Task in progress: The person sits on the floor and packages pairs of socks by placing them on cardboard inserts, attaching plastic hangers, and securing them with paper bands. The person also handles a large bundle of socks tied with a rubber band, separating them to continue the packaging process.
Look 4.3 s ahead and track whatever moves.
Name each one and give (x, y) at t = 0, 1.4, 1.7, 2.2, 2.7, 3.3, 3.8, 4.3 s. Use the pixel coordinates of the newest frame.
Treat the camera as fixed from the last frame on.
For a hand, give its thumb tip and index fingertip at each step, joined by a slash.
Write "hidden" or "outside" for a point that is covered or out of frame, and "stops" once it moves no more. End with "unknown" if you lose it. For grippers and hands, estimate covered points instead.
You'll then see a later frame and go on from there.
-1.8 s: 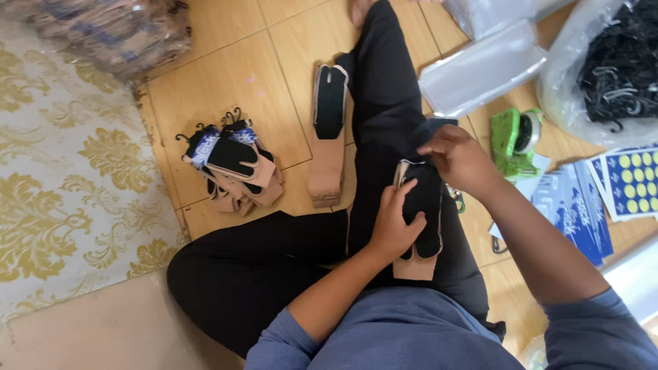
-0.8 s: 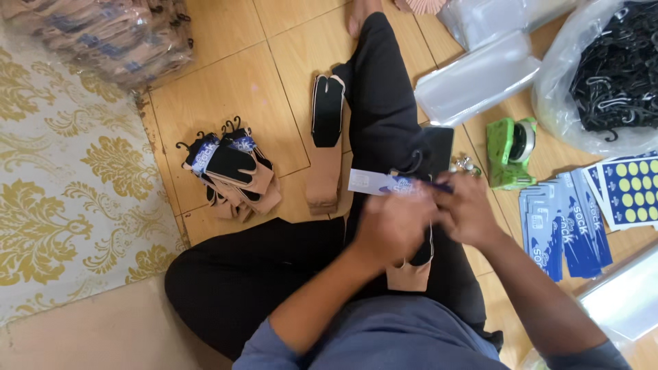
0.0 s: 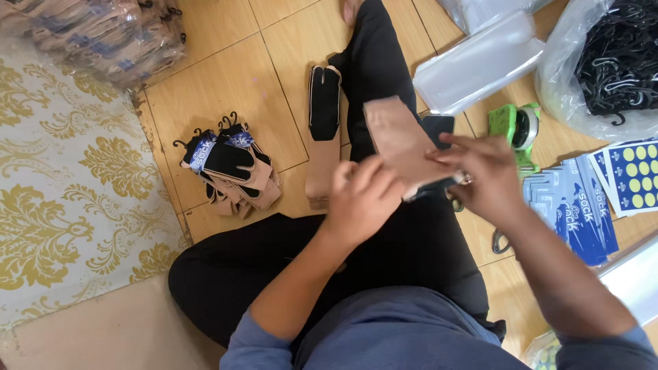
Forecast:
black and beige split-toe socks: (407, 149) (396, 174) (398, 174) (365, 154) (221, 165) (235, 175) stops
black and beige split-toe socks: (324, 136) (324, 136) (324, 136) (324, 136) (325, 141) (409, 178) (417, 227) (417, 229)
black plastic hanger: hidden (434, 233) (437, 233) (299, 176) (194, 133) hidden hidden hidden
black plastic hanger: hidden hidden hidden hidden hidden hidden (503, 235) (504, 218)
blue paper sock band: hidden (414, 196) (417, 195) (368, 171) (209, 158) (214, 156) stops
left hand: (399, 185)/(399, 186) (401, 192)/(398, 197) (404, 194)/(405, 189) (365, 179)/(362, 178) (241, 167)/(205, 164) (410, 291)/(427, 270) (423, 190)/(424, 182) (424, 212)/(400, 176)
right hand: (436, 182)/(436, 157) (526, 178)/(520, 185) (440, 184)/(427, 167) (389, 125)/(395, 112) (337, 82)/(335, 75) (425, 67)/(409, 64) (437, 266)/(430, 263) (503, 211)/(512, 209)

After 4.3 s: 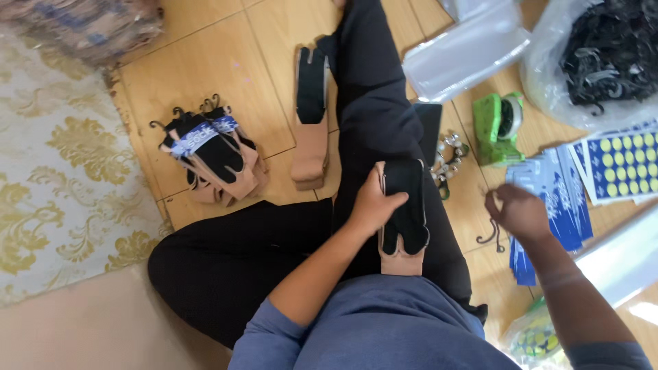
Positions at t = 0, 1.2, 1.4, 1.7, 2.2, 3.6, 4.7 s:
black and beige split-toe socks: (403, 214) (394, 210) (396, 243) (392, 194) (389, 212) (387, 163) (387, 164)
black plastic hanger: (487, 203) (405, 147) (403, 146) (403, 142) hidden (418, 224) (420, 225)
blue paper sock band: (522, 247) (524, 217) (520, 214) (388, 165) (397, 185) (404, 188) (401, 190)
left hand: (410, 196)/(387, 161) (373, 220)/(369, 177) (424, 209)/(408, 165) (438, 240)/(445, 214) (383, 182)/(374, 174) (388, 190)/(393, 185) (391, 186)/(387, 187)
right hand: (486, 197)/(494, 195) (529, 240)/(539, 238) (527, 232)/(532, 237) (412, 165)/(418, 138) (414, 189)/(428, 176) (507, 149)/(509, 152) (410, 180)/(425, 170)

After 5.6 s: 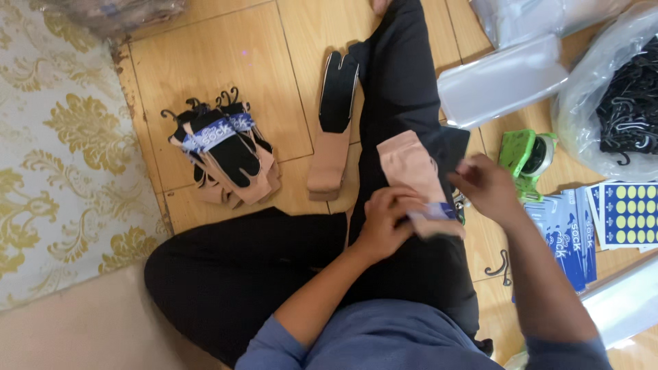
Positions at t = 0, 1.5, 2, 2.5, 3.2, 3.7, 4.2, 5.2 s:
black and beige split-toe socks: (417, 182) (241, 157) stops
black and beige split-toe socks: (334, 125) (335, 133) (435, 184) (419, 236) (419, 235) (427, 245) (424, 236) (425, 248)
black plastic hanger: (500, 265) (500, 265) (500, 265) (500, 265) (495, 258) (391, 170) (451, 173) (456, 185)
blue paper sock band: (436, 211) (232, 131) stops
left hand: (422, 224)/(425, 209) (335, 173)/(337, 163) (414, 278)/(427, 275) (436, 197)/(434, 188) (433, 209)/(428, 187) (429, 222)/(431, 192) (423, 229)/(422, 188) (406, 205)/(394, 172)
right hand: (450, 177)/(462, 168) (335, 82)/(338, 78) (467, 92)/(471, 82) (498, 253)/(514, 262) (492, 263)/(500, 259) (396, 176)/(388, 136) (482, 160)/(472, 151) (536, 255)/(539, 261)

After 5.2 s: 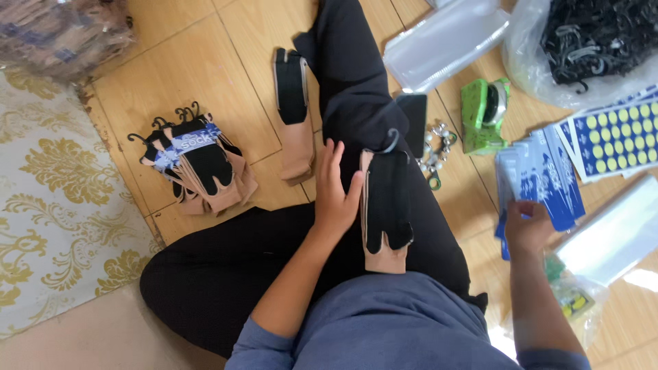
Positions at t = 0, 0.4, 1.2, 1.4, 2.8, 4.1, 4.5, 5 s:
black and beige split-toe socks: (387, 211) (386, 212) (378, 163) (380, 164) (378, 163) (362, 152) (189, 164) (189, 169)
black and beige split-toe socks: (294, 118) (294, 118) (294, 118) (294, 118) (294, 118) (294, 118) (293, 118) (324, 109)
black plastic hanger: (392, 141) (384, 140) (411, 218) (409, 215) (413, 218) (366, 201) (133, 121) hidden
blue paper sock band: (509, 200) (381, 171) (415, 170) (420, 167) (395, 184) (379, 171) (176, 155) (171, 152)
left hand: (358, 172)/(341, 144) (364, 173)/(367, 157) (380, 194)/(385, 194) (386, 203)/(386, 199) (394, 227)/(394, 196) (362, 181)/(361, 160) (192, 163)/(153, 164) (300, 174)/(296, 172)
right hand: (515, 201)/(519, 206) (386, 167)/(405, 141) (415, 189)/(404, 187) (432, 174)/(428, 179) (493, 157)/(494, 155) (416, 153)/(422, 147) (295, 68)/(288, 63) (318, 89)/(307, 62)

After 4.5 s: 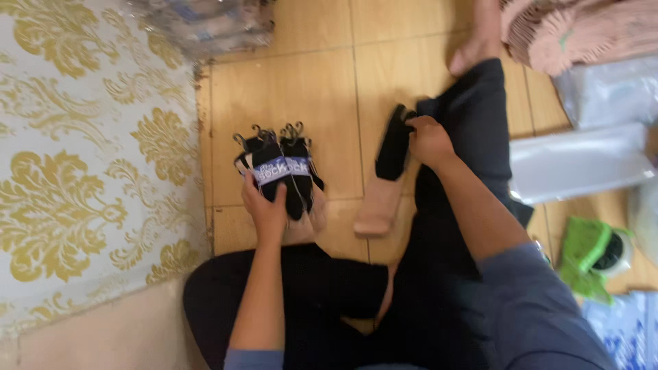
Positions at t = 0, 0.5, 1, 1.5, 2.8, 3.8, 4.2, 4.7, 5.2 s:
black and beige split-toe socks: (387, 173) (449, 200) (488, 262) (486, 304) (487, 321) (474, 346) (475, 318) (466, 308) (520, 252)
black plastic hanger: hidden hidden hidden hidden (626, 184) (506, 246) (505, 252) (493, 238) (507, 315)
blue paper sock band: hidden hidden hidden (585, 357) (585, 357) (590, 348) (616, 332) (480, 277) (585, 299)
left hand: (283, 185)/(248, 172) (391, 245)/(384, 239) (451, 360)/(464, 352) (483, 223)/(523, 264) (497, 304)/(504, 279) (511, 320)/(511, 272) (458, 281)/(439, 240) (470, 271)/(455, 229) (513, 310)/(509, 309)
right hand: (412, 130)/(407, 122) (475, 195)/(475, 166) (532, 165)/(542, 146) (497, 341)/(495, 341) outside/(647, 190) outside (588, 356)/(590, 361) (494, 280)/(503, 247) (535, 304)/(546, 292)

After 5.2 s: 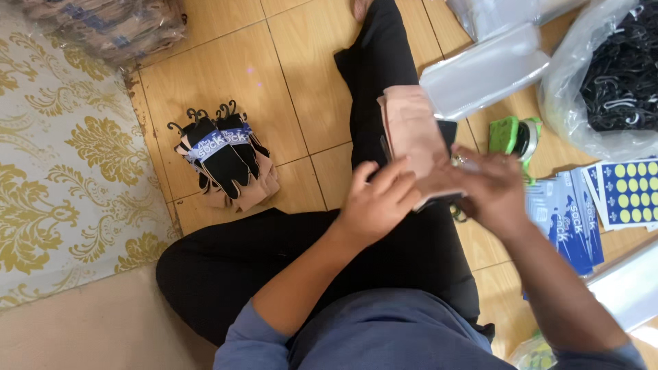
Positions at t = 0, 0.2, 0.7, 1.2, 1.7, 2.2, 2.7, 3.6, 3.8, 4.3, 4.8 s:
black and beige split-toe socks: (416, 146) (412, 174) (403, 177) (398, 174) (406, 171) (351, 201) (278, 159) (290, 46) (296, 41) (315, 23) (315, 23)
black plastic hanger: (431, 210) (442, 236) (438, 235) (440, 230) (389, 235) (335, 240) (204, 101) outside outside outside hidden
blue paper sock band: (465, 164) (454, 187) (417, 206) (419, 198) (421, 201) (330, 189) (258, 140) (279, 19) (285, 8) outside outside
pile of banded socks with hangers: (228, 160) (228, 160) (228, 160) (228, 160) (228, 160) (228, 160) (240, 151) (281, 35) (276, 24) (286, 26) (286, 26)
rubber-banded bundle of beige socks: outside outside outside outside outside outside outside outside (447, 2) (323, 172) (296, 127)
left hand: (417, 194)/(414, 195) (410, 215)/(413, 215) (411, 202)/(409, 198) (408, 200)/(410, 192) (410, 201)/(411, 195) (254, 172)/(255, 161) (231, 135)/(204, 148) (280, 28)/(241, 18) (281, 31)/(245, 18) (306, 191)/(280, 184) (326, 191)/(318, 165)
right hand: (443, 189)/(444, 173) (453, 193)/(458, 180) (415, 216)/(429, 200) (523, 176)/(525, 178) (432, 196)/(436, 178) (323, 184)/(313, 167) (237, 149)/(255, 120) outside (422, 29)/outside (319, 232)/(307, 229) (445, 212)/(445, 194)

